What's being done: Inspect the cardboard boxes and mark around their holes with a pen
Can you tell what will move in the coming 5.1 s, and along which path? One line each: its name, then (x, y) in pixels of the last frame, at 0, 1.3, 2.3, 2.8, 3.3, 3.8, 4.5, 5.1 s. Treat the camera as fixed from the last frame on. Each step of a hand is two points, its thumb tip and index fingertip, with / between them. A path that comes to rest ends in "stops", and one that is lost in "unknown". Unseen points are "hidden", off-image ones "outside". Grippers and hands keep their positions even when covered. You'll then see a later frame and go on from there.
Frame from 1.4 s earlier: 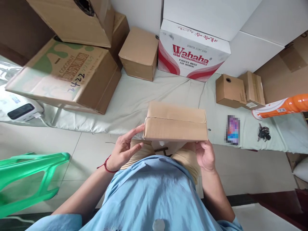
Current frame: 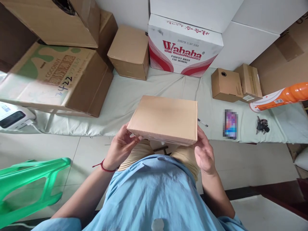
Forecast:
small brown cardboard box with a hole in its end: (165, 119) (170, 127) (176, 126) (175, 126) (173, 125) (173, 126) (173, 126) (176, 135)
clear pen with black grip: (202, 123) hidden (233, 129) (232, 115) (215, 107) (213, 107) (224, 115) (205, 129)
left hand: (142, 137)/(138, 122) (157, 172)/(174, 165) (197, 157)/(196, 134) (199, 157)/(198, 135) (198, 158)/(198, 134) (198, 158)/(198, 135) (198, 158)/(197, 135) (185, 165)/(187, 149)
right hand: (197, 146)/(193, 129) (192, 125)/(190, 123) (230, 129)/(230, 127) (205, 111)/(204, 111) (193, 104)/(191, 109) (192, 103)/(190, 109) (203, 110)/(198, 117) (203, 125)/(200, 122)

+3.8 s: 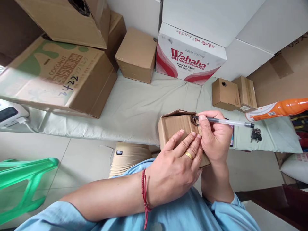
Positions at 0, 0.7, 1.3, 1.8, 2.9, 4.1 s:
small brown cardboard box with a hole in its end: (180, 133) (180, 134) (184, 143) (183, 145) hidden (182, 91)
clear pen with black grip: (224, 121) (233, 129) (206, 136) (204, 119) stops
black smartphone: (232, 137) (232, 137) (232, 137) (232, 137) (228, 130) hidden
left hand: (204, 167)/(204, 144) (204, 167)/(204, 144) (193, 175)/(195, 159) (169, 151)/(164, 123) unknown
right hand: (202, 114)/(199, 119) (211, 122)/(205, 127) (203, 132)/(200, 129) (204, 126)/(205, 120) (222, 132)/(239, 133) unknown

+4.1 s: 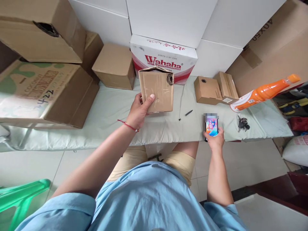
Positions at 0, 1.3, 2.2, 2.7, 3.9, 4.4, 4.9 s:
small brown cardboard box with a hole in its end: (157, 90) (155, 89) (153, 98) (155, 101) (165, 106) (200, 99) (218, 83)
black smartphone: hidden (173, 95) (205, 121) (209, 125) (203, 126) stops
left hand: (154, 94)/(149, 93) (156, 92)/(149, 93) (144, 111)/(141, 109) (133, 112)/(142, 115) (152, 135)/(155, 125) (139, 129)/(142, 127) (142, 131)/(144, 129)

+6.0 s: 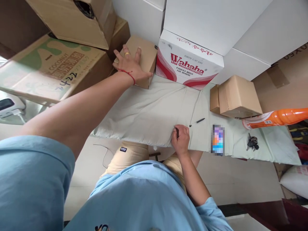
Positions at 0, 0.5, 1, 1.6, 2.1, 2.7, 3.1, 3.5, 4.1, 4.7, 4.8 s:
small brown cardboard box with a corner hole: (140, 60) (147, 105) (155, 118) (172, 121) (155, 114) (172, 126) (177, 127) (179, 137) (151, 133) (169, 128) (172, 129)
left hand: (158, 71)/(138, 58) (143, 138)/(141, 112) (146, 138)/(128, 109) (152, 145)/(149, 119) (130, 124)/(135, 117) (149, 143)/(146, 117) (146, 143)/(152, 127) (149, 153)/(160, 141) (124, 130)/(123, 130) (143, 142)/(139, 125) (145, 144)/(147, 127)
right hand: (175, 130)/(173, 127) (176, 131)/(173, 128) (180, 132)/(179, 128) (184, 130)/(185, 127) (177, 139)/(184, 126) (195, 141)/(188, 145) (194, 147)/(193, 150) (209, 145)/(198, 139) (178, 165)/(187, 139) (200, 146)/(196, 136) (196, 146)/(198, 136)

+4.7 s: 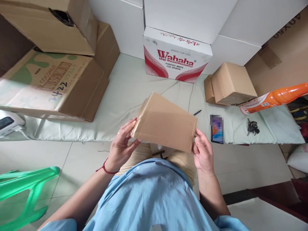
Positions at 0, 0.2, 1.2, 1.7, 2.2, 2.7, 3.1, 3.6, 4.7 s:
small brown cardboard box with a corner hole: (165, 123) (168, 123) (150, 129) (161, 124) (163, 114) (152, 116) (153, 113) stops
clear pen with black grip: (197, 113) (197, 113) (197, 113) (197, 113) (197, 113) (197, 113) (189, 114) (189, 120) (190, 119)
left hand: (141, 140)/(136, 124) (144, 141)/(144, 125) (126, 132)/(132, 126) (142, 139)/(134, 129) (135, 138)/(136, 137) (160, 137)/(166, 138) (166, 130)/(171, 129) stops
right hand: (197, 136)/(193, 128) (193, 137)/(195, 127) (173, 157)/(178, 135) (198, 137)/(195, 127) (186, 132)/(186, 125) (197, 120)/(193, 113) (195, 117)/(193, 115) (197, 121)/(193, 117) (190, 131)/(192, 130)

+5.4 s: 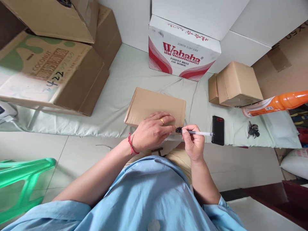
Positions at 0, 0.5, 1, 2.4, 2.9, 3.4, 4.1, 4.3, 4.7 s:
clear pen with black grip: (197, 133) (200, 132) (201, 132) (196, 134) (198, 135) (200, 135) (192, 143) (194, 142) (189, 147)
right hand: (183, 130)/(182, 132) (186, 128)/(184, 131) (186, 128)/(184, 131) (187, 129)/(186, 131) (190, 130)/(188, 133) (190, 130)/(189, 132) (184, 132)/(183, 133) (186, 132)/(185, 132) (183, 134)/(182, 133)

